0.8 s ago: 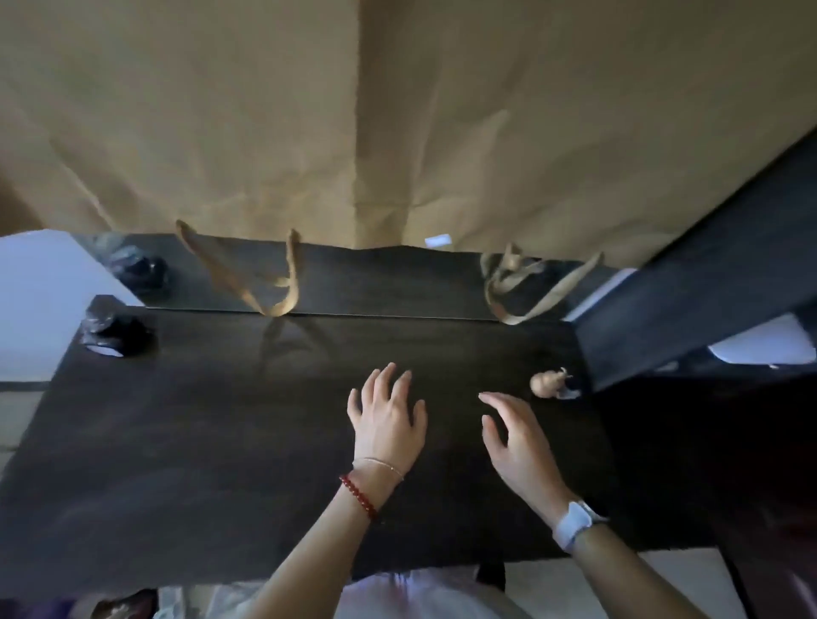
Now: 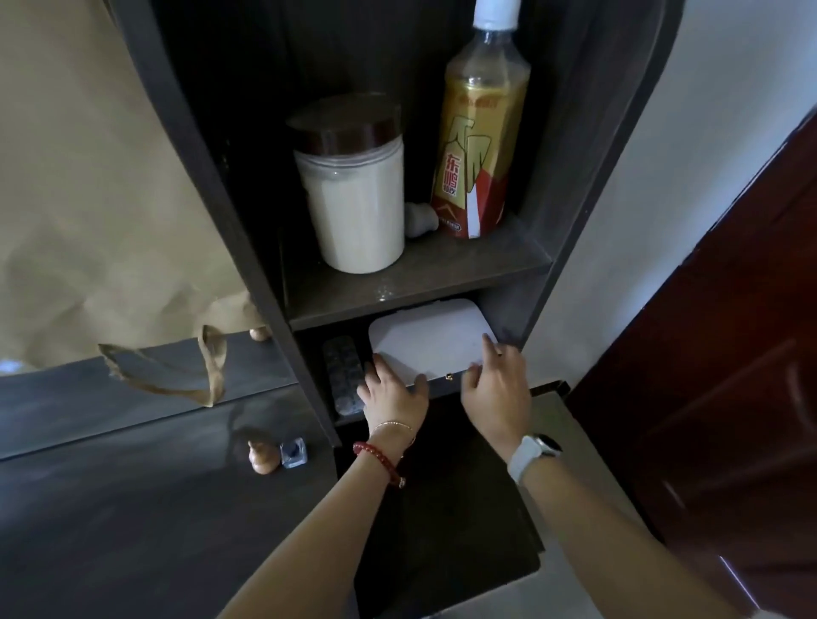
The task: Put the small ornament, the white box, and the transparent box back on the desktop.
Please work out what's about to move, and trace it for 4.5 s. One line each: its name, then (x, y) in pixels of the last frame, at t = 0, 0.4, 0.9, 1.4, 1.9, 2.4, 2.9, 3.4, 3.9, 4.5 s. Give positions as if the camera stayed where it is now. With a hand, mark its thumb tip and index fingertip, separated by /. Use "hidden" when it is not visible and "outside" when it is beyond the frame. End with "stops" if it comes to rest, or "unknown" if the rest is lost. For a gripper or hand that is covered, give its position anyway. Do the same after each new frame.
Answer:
white box with gold clasp: (431, 341) (441, 362) (443, 374) (378, 502) (88, 494) (53, 513) outside outside stops
transparent compartment box: (343, 374) (343, 374) (343, 374) (343, 374) (343, 374) (343, 374) (343, 374) (343, 374) (343, 374) (361, 389)
left hand: (420, 373)/(370, 352) (418, 402)/(376, 378) (415, 402)/(383, 388) (335, 535)/(307, 496) (43, 549)/(23, 519) (1, 554)/(6, 525) outside outside (291, 423)/(278, 389) (317, 396)/(300, 365)
right hand: (473, 362)/(485, 331) (472, 392)/(474, 382) (478, 388)/(499, 376) (431, 526)/(452, 474) (173, 487)/(195, 439) (112, 521)/(143, 479) (34, 614)/(102, 514) (62, 581)/(114, 502) (351, 449)/(353, 428) (371, 430)/(369, 407)

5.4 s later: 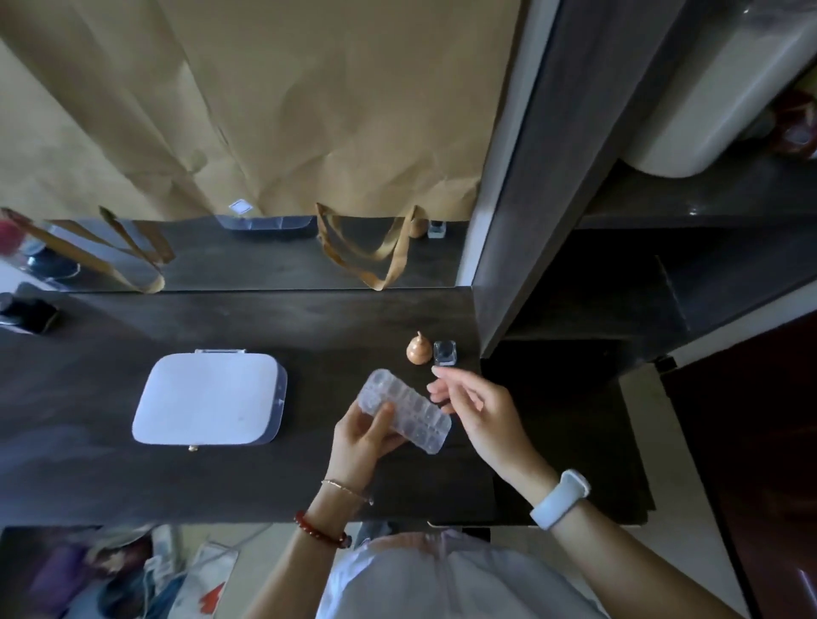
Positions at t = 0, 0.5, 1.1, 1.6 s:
transparent compartment box: (405, 411) (330, 361) (419, 315) (436, 314)
left hand: (391, 402)/(394, 394) (315, 371)/(297, 355) (396, 309)/(387, 309) (403, 307)/(405, 304)
right hand: (448, 385)/(428, 368) (407, 452)/(426, 387) (416, 451)/(425, 388) (415, 450)/(426, 387)

